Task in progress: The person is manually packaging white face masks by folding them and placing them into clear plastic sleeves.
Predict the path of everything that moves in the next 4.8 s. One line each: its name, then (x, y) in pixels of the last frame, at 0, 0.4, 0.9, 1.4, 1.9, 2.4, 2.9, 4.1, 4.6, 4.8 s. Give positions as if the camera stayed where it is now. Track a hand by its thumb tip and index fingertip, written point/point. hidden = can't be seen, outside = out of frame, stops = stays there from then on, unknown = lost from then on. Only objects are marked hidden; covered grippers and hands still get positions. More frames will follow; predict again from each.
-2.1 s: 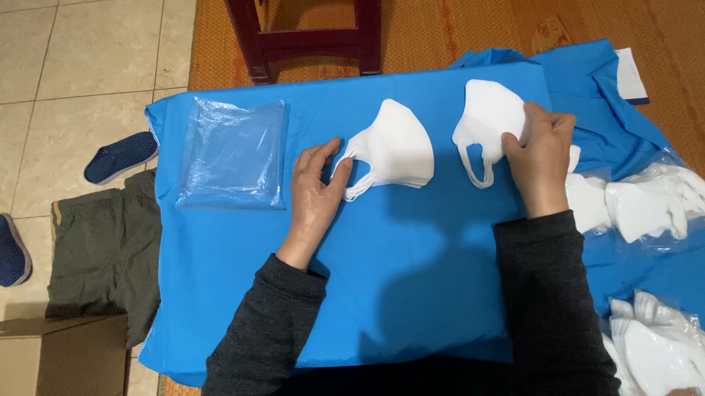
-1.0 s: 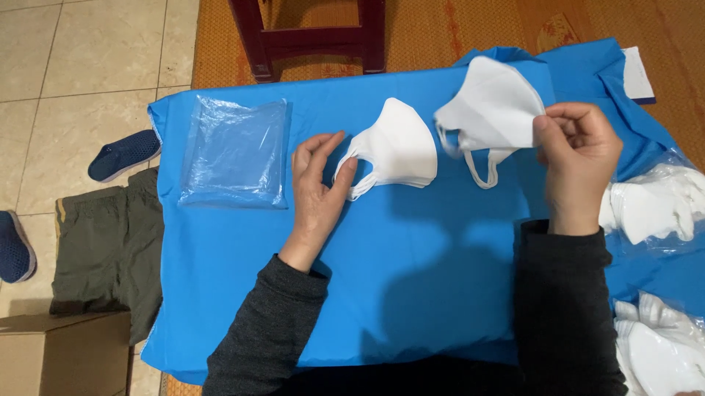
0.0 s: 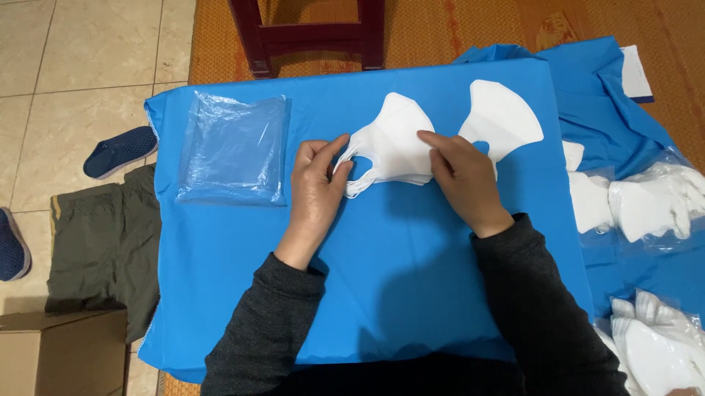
white face mask: (501, 118) (501, 118) (501, 118) (497, 115) (496, 114) (513, 105) (434, 134) (393, 139) stops
left hand: (345, 162)/(346, 136) (344, 165)/(347, 141) (357, 160)/(342, 133) (353, 158)/(341, 133) (352, 158)/(341, 134) (353, 159)/(343, 133) (381, 191)/(352, 125) (346, 164)/(347, 140) (355, 159)/(342, 132) (353, 158)/(340, 133)
right hand: (437, 152)/(422, 134) (434, 159)/(417, 144) (498, 124)/(500, 105) (511, 135)/(544, 100) (511, 135)/(535, 106) (556, 114)/(554, 107) (477, 145)/(479, 124) (434, 154)/(420, 142) (520, 134)/(552, 99) (515, 138)/(548, 100)

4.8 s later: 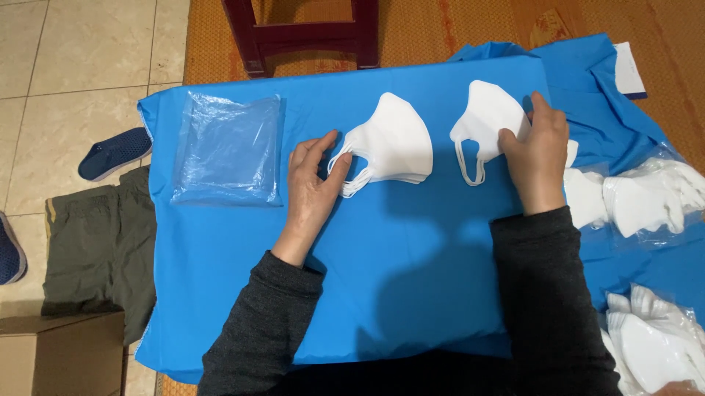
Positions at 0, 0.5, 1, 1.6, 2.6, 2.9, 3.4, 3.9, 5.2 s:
white face mask: (490, 118) (486, 120) (415, 135) (391, 132) (392, 136) (392, 136) hidden hidden hidden
white face mask: hidden hidden (491, 110) (491, 110) (484, 116) (485, 114) (415, 124) (391, 134) hidden
stack of white face masks: (391, 143) (391, 143) (391, 143) (391, 143) (391, 143) (391, 143) (391, 143) (391, 143) (415, 148)
left hand: (347, 157)/(334, 131) (348, 157)/(336, 131) (387, 194)/(350, 127) (342, 162)/(338, 132) (347, 153)/(332, 130) (349, 156)/(329, 122) (375, 184)/(322, 119) (339, 157)/(334, 127) (391, 137)/(371, 135)
right hand: (508, 135)/(540, 96) (525, 123)/(522, 113) (460, 141)/(462, 125) (431, 139)/(424, 120) (499, 137)/(532, 98) (511, 125)/(516, 120) (450, 144)/(457, 111) (427, 141)/(432, 112) (409, 154)/(427, 115)

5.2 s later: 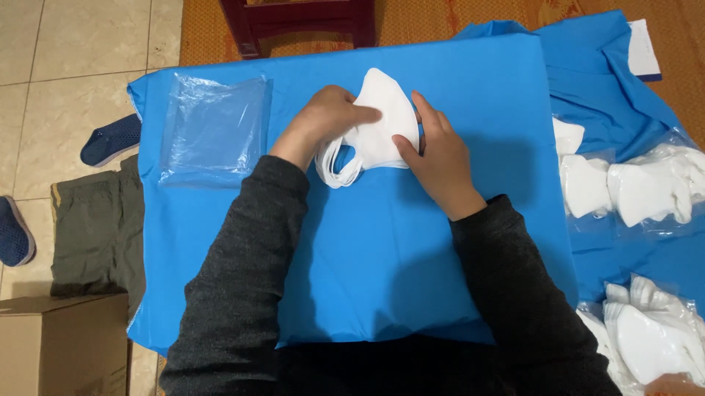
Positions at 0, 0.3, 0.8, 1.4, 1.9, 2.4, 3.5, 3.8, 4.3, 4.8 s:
stack of white face masks: (380, 123) (392, 120) (391, 125) (391, 127) (383, 132) (364, 177) (363, 183) (361, 191) (370, 177) (372, 180)
clear plastic sleeve: (216, 131) (216, 131) (216, 131) (216, 131) (216, 131) (216, 131) (255, 125) (324, 107) (360, 103) (357, 106)
left hand: (378, 118)/(359, 117) (383, 140)/(371, 112) (384, 151)/(373, 112) (393, 152)/(380, 118) (363, 173)/(355, 120) (345, 233)/(329, 201) (233, 155)/(233, 126) (319, 155)/(303, 119) (346, 150)/(343, 118) (345, 139)/(334, 122)
right hand: (396, 136)/(416, 95) (395, 145)/(439, 74) (398, 152)/(414, 88) (400, 156)/(415, 94) (402, 154)/(425, 89) (390, 183)/(381, 117) (390, 189)/(370, 159) (391, 194)/(365, 170) (398, 180)/(373, 157) (400, 179)/(374, 160)

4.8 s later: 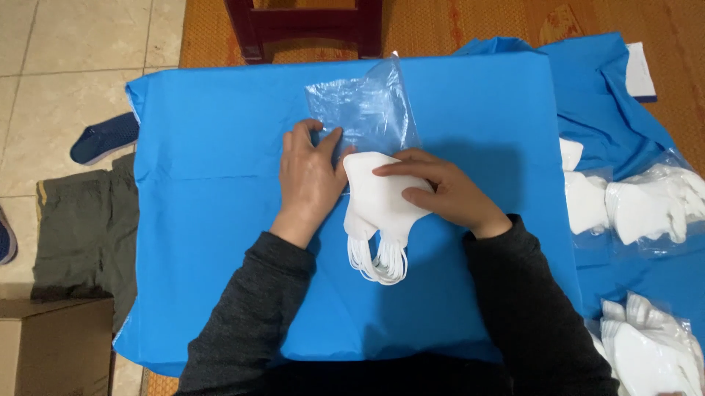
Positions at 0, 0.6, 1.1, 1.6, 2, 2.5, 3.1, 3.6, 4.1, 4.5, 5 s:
stack of white face masks: (384, 200) (379, 192) (381, 195) (375, 180) (374, 166) (370, 169) (366, 159) (373, 143) (375, 129) (354, 110) (348, 100)
clear plastic sleeve: (362, 118) (383, 106) (388, 106) (376, 100) (369, 101) (360, 106) (365, 108) (364, 108) (361, 108) (344, 101) (339, 104)
left hand: (349, 150)/(338, 132) (342, 147)/(346, 138) (351, 160)/(324, 122) (332, 152)/(335, 155) (334, 148)/(335, 148) (345, 164)/(343, 152) (334, 163)/(341, 158) (335, 166)/(342, 151) (331, 161)/(323, 131) (327, 166)/(299, 123) (339, 173)/(321, 115)
right hand: (406, 195)/(380, 174) (402, 188)/(376, 165) (403, 186)/(380, 166) (396, 175)/(383, 154) (402, 163)/(391, 142) (398, 195)/(375, 143) (391, 176)/(360, 144) (400, 157)/(363, 133) (399, 155)/(352, 118) (365, 119)/(323, 95) (367, 120)/(329, 87)

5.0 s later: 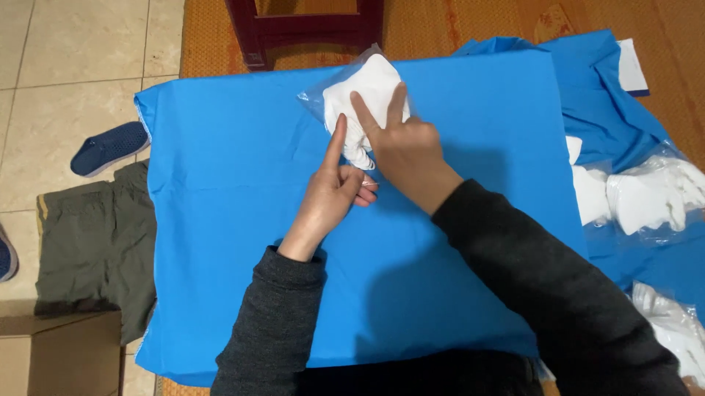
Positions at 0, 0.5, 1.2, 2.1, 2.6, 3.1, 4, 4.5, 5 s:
stack of white face masks: (366, 103) (368, 103) (384, 105) (388, 106) (388, 104) (383, 101) (382, 114) (385, 121) (382, 120)
clear plastic sleeve: (359, 108) (363, 113) (380, 114) (383, 116) (381, 114) (380, 111) (381, 121) stops
left hand: (358, 175)/(339, 118) (352, 182)/(344, 118) (375, 141)/(391, 107) (367, 158)/(359, 111) (377, 159)/(381, 103) (388, 137)/(383, 97) (353, 170)/(357, 166) (358, 166)/(346, 159) (357, 159)/(323, 120)
right hand: (385, 122)/(348, 91) (388, 138)/(362, 105) (403, 164)/(393, 124) (398, 164)/(401, 148) (400, 165)/(386, 151) (374, 192)/(380, 174) (433, 170)/(425, 166) (420, 142)/(420, 145) (419, 139)/(422, 138)

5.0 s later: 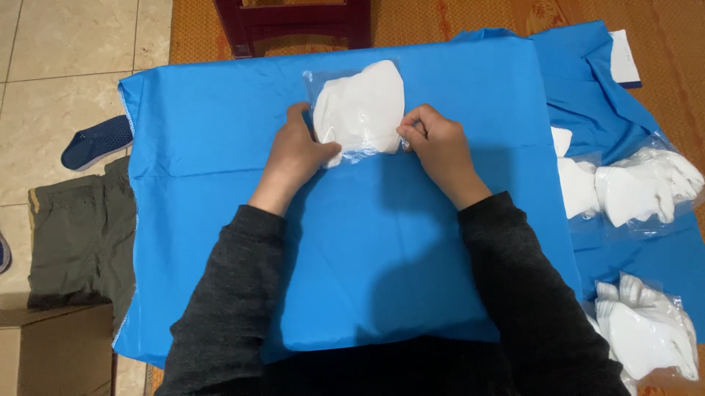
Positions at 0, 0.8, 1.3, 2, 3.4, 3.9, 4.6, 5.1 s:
stack of white face masks: (359, 110) outside (680, 338) (684, 344) stops
clear plastic sleeve: (356, 110) outside (681, 336) (685, 342) stops
stack of white face masks: hidden (595, 189) (595, 189) (595, 189) (636, 182) (504, 161) (352, 188) (459, 144)
clear plastic sleeve: hidden (580, 190) (580, 190) (580, 190) (625, 181) (493, 155) (351, 135) (240, 142)
left hand: (338, 150)/(305, 112) (387, 237)/(387, 189) (366, 228)/(368, 200) (364, 223)/(367, 199) (367, 230)/(373, 211) (388, 212)/(375, 171) (302, 138)/(308, 130) (199, 104)/(185, 94)
right hand: (400, 131)/(403, 130) outside (637, 354)/(660, 331) (551, 211)/(568, 194) (605, 210)/(631, 189) (536, 185)/(523, 143) (374, 198)/(368, 159) (485, 133)/(488, 94)

